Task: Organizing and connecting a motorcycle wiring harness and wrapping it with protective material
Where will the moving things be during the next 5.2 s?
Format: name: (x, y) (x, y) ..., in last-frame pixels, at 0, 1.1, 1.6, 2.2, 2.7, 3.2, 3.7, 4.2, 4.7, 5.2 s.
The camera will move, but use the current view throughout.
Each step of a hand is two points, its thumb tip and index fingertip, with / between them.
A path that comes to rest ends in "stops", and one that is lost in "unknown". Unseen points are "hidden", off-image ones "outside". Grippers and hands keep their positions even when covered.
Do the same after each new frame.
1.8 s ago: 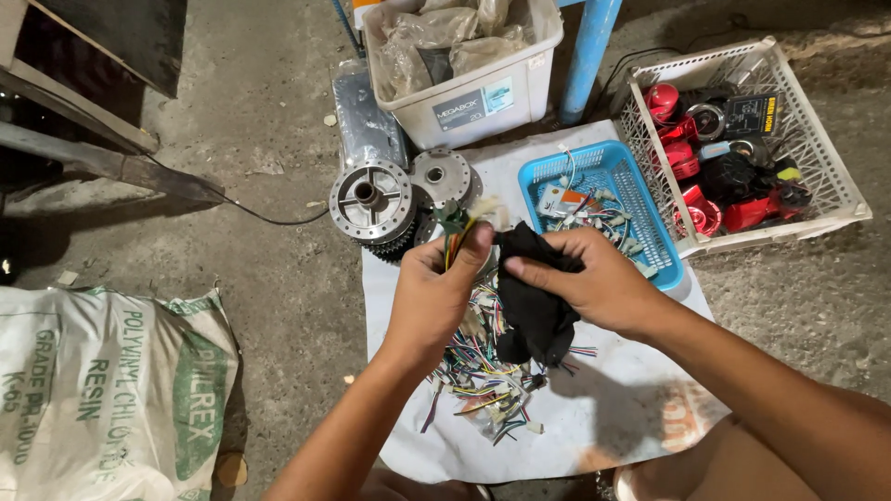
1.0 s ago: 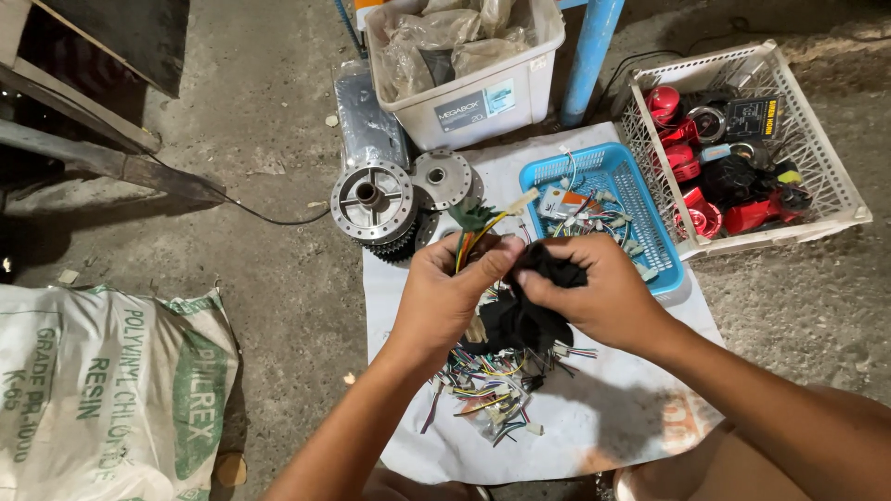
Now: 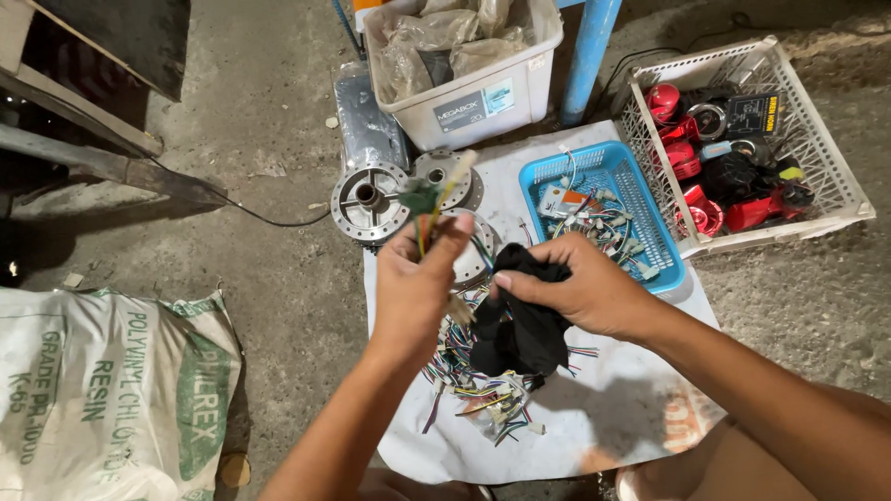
black cloth: (523, 320) (549, 256) (535, 306) (535, 318) (542, 322) (535, 324) (524, 337) (550, 322) (547, 317) (527, 323)
bundle of colored wires with connectors: (425, 216) (440, 228) (469, 248) (478, 247) (488, 253) (475, 250) (408, 224) (346, 213) (477, 267) (431, 243)
left hand: (468, 221)/(461, 237) (466, 222)/(474, 239) (498, 240)/(505, 276) (508, 241)/(515, 280) (515, 250)/(524, 277) (503, 256)/(511, 259) (444, 221)/(452, 226) (372, 196)/(376, 242) (513, 263)/(515, 265) (471, 234)/(477, 252)
right hand: (498, 280)/(505, 295) (560, 204)/(555, 198) (524, 251)/(517, 240) (510, 273)/(501, 259) (522, 275)/(509, 272) (517, 297)/(506, 278) (513, 309)/(502, 298) (553, 265)/(540, 261) (522, 279)/(509, 265) (508, 313)/(499, 299)

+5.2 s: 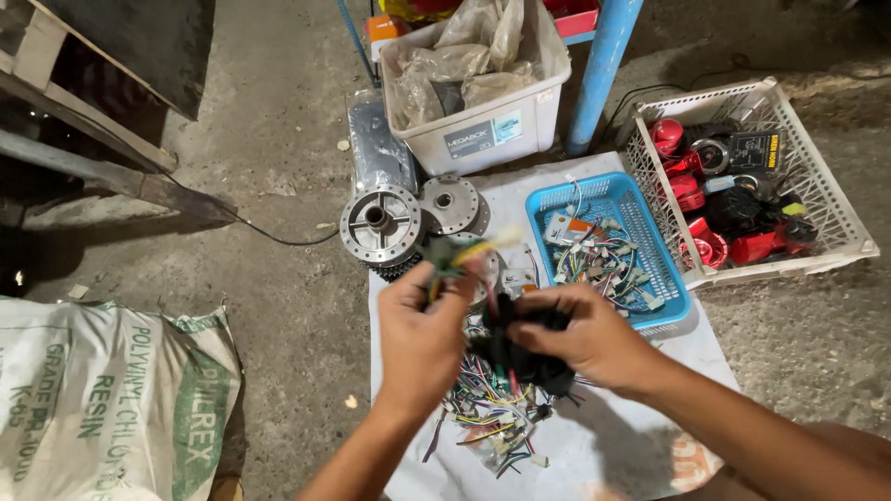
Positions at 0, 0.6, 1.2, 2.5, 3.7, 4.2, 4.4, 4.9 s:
black cloth: (532, 348) (534, 354) (551, 336) (540, 340) (531, 372) (544, 331) (540, 348) (535, 371)
bundle of colored wires with connectors: (443, 267) (380, 254) (491, 272) (475, 263) (408, 254) (448, 270) (475, 281) (418, 258)
left hand: (481, 260)/(486, 277) (411, 223)/(424, 272) (522, 290)/(530, 275) (511, 285)/(518, 286) (448, 259)/(453, 255) (488, 278)/(496, 280) (511, 291)/(518, 290) (454, 263)/(459, 262)
right hand: (513, 337)/(504, 323) (532, 348)/(519, 338) (547, 306)/(531, 286) (543, 300)/(529, 285) (529, 362)/(523, 354) (553, 290)/(538, 270) (535, 316)/(517, 304) (516, 358)/(507, 357)

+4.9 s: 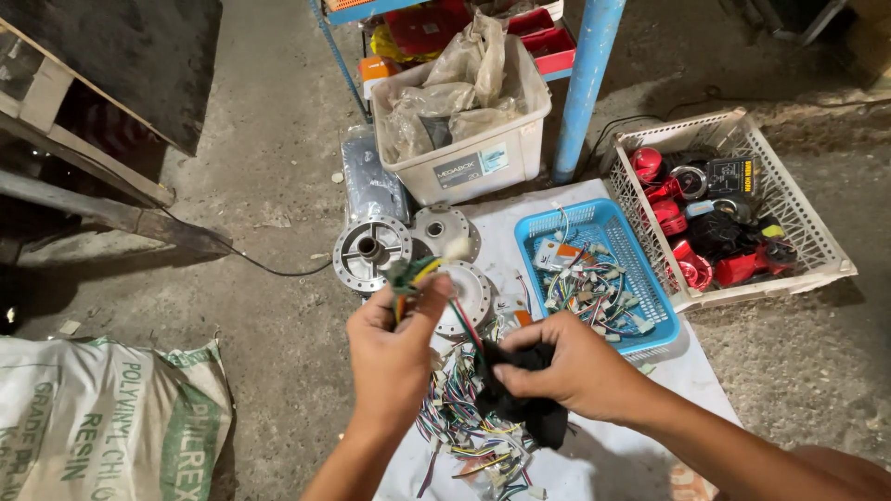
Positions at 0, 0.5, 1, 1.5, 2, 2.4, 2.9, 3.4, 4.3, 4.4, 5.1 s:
black cloth: (523, 392) (539, 359) (557, 371) (605, 352) (654, 372) (634, 398) (642, 336) (555, 336) (471, 356) (474, 353) (496, 374)
bundle of colored wires with connectors: (408, 284) (430, 291) (491, 322) (555, 302) (549, 278) (567, 261) (584, 277) (527, 287) (421, 308) (379, 305) (428, 307)
left hand: (442, 289)/(447, 287) (468, 299)/(477, 295) (502, 334)/(523, 327) (584, 334)/(575, 344) (564, 292)/(565, 314) (568, 267)/(570, 277) (578, 293)/(598, 302) (527, 308)/(536, 339) (417, 333)/(436, 324) (388, 319)/(412, 316) (454, 324)/(464, 317)
right hand: (504, 380)/(495, 380) (527, 324)/(512, 315) (542, 328)/(532, 315) (599, 297)/(590, 316) (670, 312)/(668, 303) (636, 370)/(635, 372) (652, 303)/(638, 293) (557, 297)/(549, 272) (474, 311)/(461, 307) (478, 310)/(465, 308) (476, 353)/(489, 361)

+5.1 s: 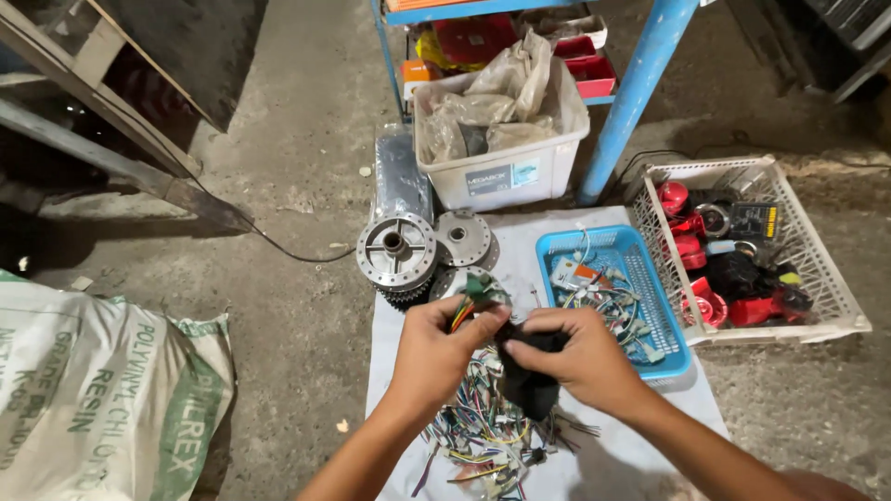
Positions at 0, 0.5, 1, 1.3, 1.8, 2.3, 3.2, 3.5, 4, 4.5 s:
black cloth: (532, 373) (527, 414) (574, 337) (563, 363) (554, 362) (560, 397) (558, 343) (539, 326) (563, 364) (564, 343)
bundle of colored wires with connectors: (473, 299) (386, 245) (491, 289) (506, 300) (500, 293) (353, 232) (502, 288) (492, 286) (352, 239) (501, 298)
left hand: (499, 319)/(507, 314) (414, 240)/(416, 264) (528, 302)/(519, 301) (545, 307)/(540, 322) (544, 304)/(535, 314) (382, 214)/(378, 257) (537, 287)/(526, 328) (522, 286)/(514, 326) (382, 230)/(384, 263) (526, 319)/(526, 321)
right hand: (514, 351)/(525, 359) (531, 442)/(519, 426) (577, 319)/(574, 300) (545, 349)/(545, 339) (535, 358)/(537, 354) (554, 419)/(538, 415) (535, 326)/(534, 309) (523, 316)/(534, 316) (553, 334)/(561, 320) (548, 330)/(538, 301)

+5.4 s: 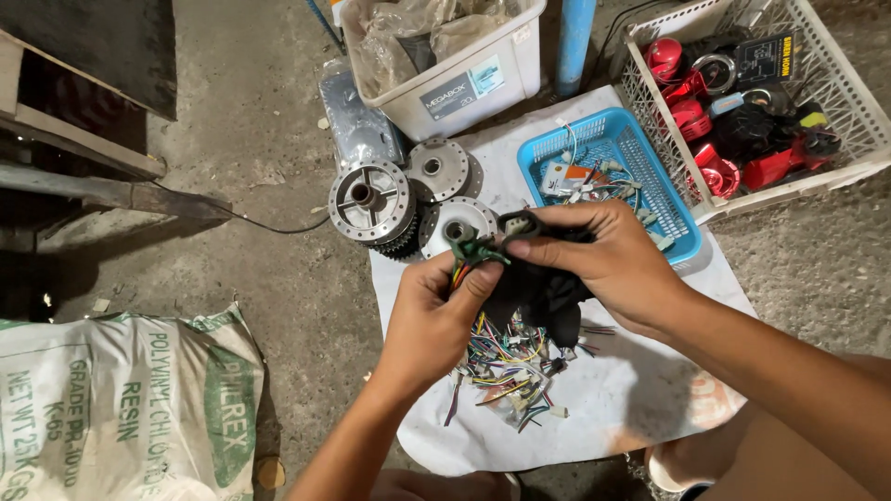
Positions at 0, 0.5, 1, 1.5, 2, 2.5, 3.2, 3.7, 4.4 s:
black cloth: (540, 285) (534, 281) (536, 269) (544, 256) (549, 272) (543, 271) (543, 282) (560, 283) (561, 289)
bundle of colored wires with connectors: (469, 259) (467, 252) (464, 255) (446, 253) (444, 254) (448, 255) (481, 285) (479, 278) (467, 272)
left hand: (498, 266)/(505, 277) (508, 264)/(505, 277) (511, 273)/(505, 278) (487, 267)/(476, 264) (493, 267)/(476, 283) (498, 264)/(481, 279) (480, 263)/(479, 277) (483, 281)/(483, 289) (475, 282)/(476, 283)
right hand: (516, 253)/(514, 221) (521, 240)/(513, 234) (518, 251)/(510, 227) (544, 199)/(531, 204) (521, 244)/(517, 236) (522, 242)/(527, 240) (514, 248)/(513, 238) (534, 275)/(513, 251) (532, 278)/(509, 255)

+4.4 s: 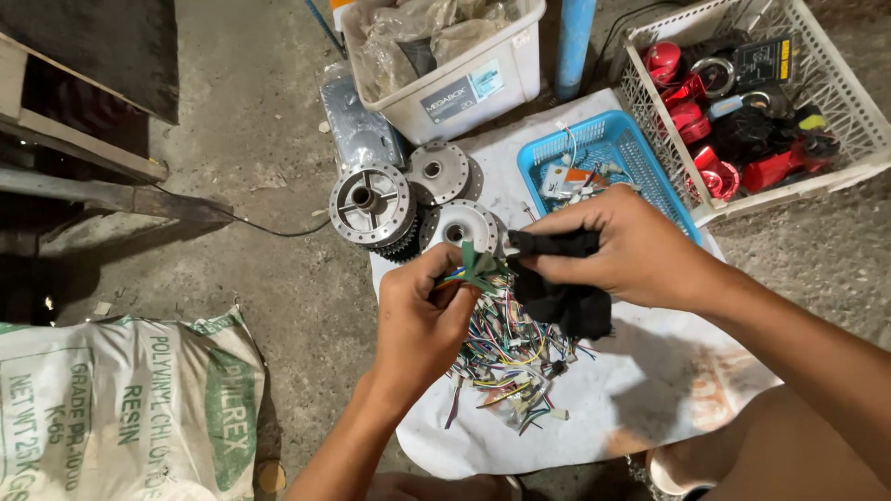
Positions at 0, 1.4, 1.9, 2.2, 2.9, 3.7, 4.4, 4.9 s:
black cloth: (562, 288) (544, 324) (545, 346) (563, 311) (644, 283) (663, 249) (516, 273) (496, 194)
bundle of colored wires with connectors: (469, 271) (482, 289) (451, 274) (462, 279) (527, 249) (548, 177) (482, 229) (391, 240)
left hand: (477, 281)/(479, 282) (454, 274)/(492, 274) (434, 259)/(478, 264) (446, 262)/(482, 264) (538, 268)/(526, 275) (546, 195)/(553, 194) (490, 258)/(494, 242) (394, 273)/(407, 256)
right hand: (534, 277)/(511, 254) (521, 295)/(516, 307) (529, 346)/(522, 346) (522, 295)/(510, 287) (650, 226)/(634, 226) (658, 205)/(658, 165) (506, 237)/(506, 230) (516, 119)/(485, 116)

